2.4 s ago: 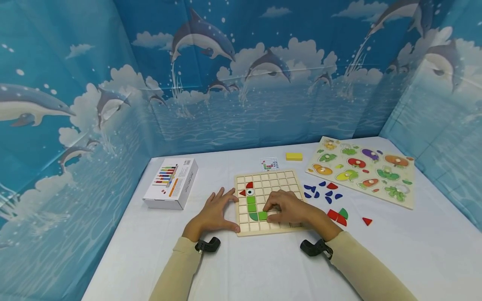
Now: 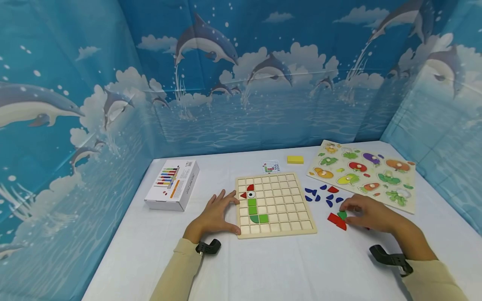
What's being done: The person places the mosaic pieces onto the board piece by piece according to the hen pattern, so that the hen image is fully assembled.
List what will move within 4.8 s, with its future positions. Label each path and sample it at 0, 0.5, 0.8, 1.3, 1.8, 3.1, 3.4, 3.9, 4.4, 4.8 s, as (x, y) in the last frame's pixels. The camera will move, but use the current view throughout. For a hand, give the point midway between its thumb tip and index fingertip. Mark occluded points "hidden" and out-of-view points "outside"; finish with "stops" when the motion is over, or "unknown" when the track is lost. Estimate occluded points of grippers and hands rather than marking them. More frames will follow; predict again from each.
green quarter-circle mosaic piece: (343, 215) (340, 212) (340, 211) (341, 213) (341, 214) (285, 202) (277, 210) (273, 216) stops
right hand: (349, 218) (345, 213) (344, 214) (345, 216) (346, 216) (290, 204) (282, 213) (279, 218) stops

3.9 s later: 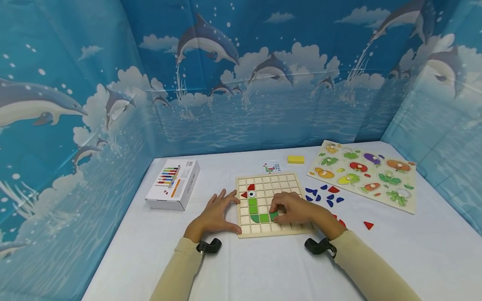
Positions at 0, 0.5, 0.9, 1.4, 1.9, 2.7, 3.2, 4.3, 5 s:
blue semicircle mosaic piece: (330, 203) (330, 203) (330, 203) hidden hidden (340, 204) stops
right hand: (279, 218) (279, 218) (280, 217) (291, 211) (322, 211) (345, 227) (361, 225) (371, 224) (367, 223)

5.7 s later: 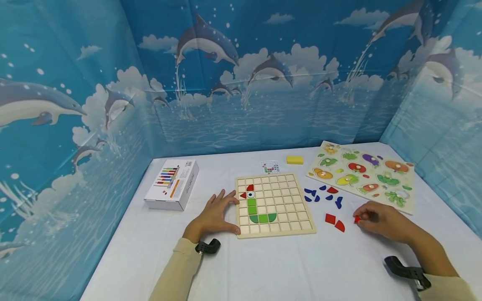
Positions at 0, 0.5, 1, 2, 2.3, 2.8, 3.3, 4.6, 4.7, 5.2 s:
red triangle mosaic piece: (357, 219) (345, 212) (318, 204) (266, 228) stops
right hand: (363, 222) (352, 215) (325, 206) (273, 230) (271, 230) (274, 228) (276, 231) (313, 218) (319, 218) (341, 227)

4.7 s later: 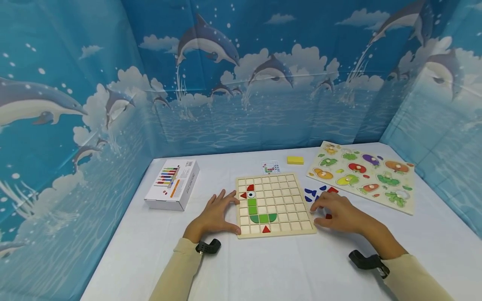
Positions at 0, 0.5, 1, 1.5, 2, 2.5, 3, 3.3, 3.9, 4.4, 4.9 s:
red quarter-circle mosaic piece: (340, 226) (340, 226) (338, 222) (340, 220) (338, 217) (338, 218) (337, 217) (333, 210) (307, 202) (272, 203) (262, 208)
right hand: (320, 218) (341, 227) (344, 225) (343, 222) (345, 221) (347, 222) (346, 221) (343, 214) (316, 204) (283, 205) (272, 209)

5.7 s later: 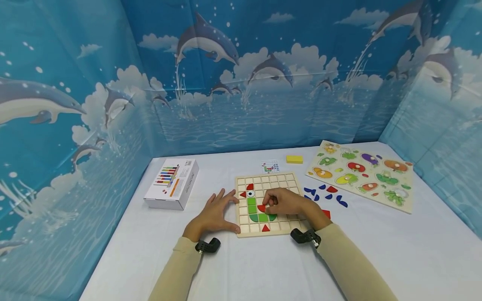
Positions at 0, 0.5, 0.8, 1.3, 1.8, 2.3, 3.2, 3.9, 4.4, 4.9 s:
red square mosaic piece: (327, 214) (327, 214) (327, 214) (327, 214) (327, 214) (325, 214) (325, 213) (325, 213) (322, 210) (307, 204)
right hand: (272, 209) (272, 209) (273, 208) (297, 203) (329, 215) (334, 215) (335, 215) (335, 214) (333, 213) (318, 207)

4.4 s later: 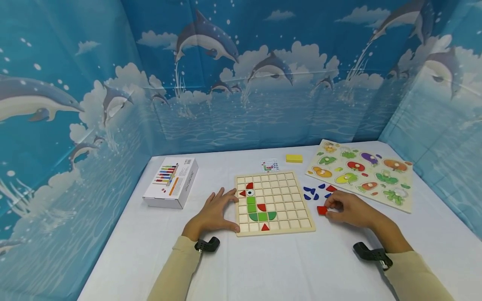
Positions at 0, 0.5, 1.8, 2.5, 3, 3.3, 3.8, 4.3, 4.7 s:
red square mosaic piece: (322, 210) (307, 204) (271, 206) stops
right hand: (333, 212) (318, 206) (282, 206) (283, 207) (282, 207) (282, 206) (282, 206) (303, 194) (333, 182)

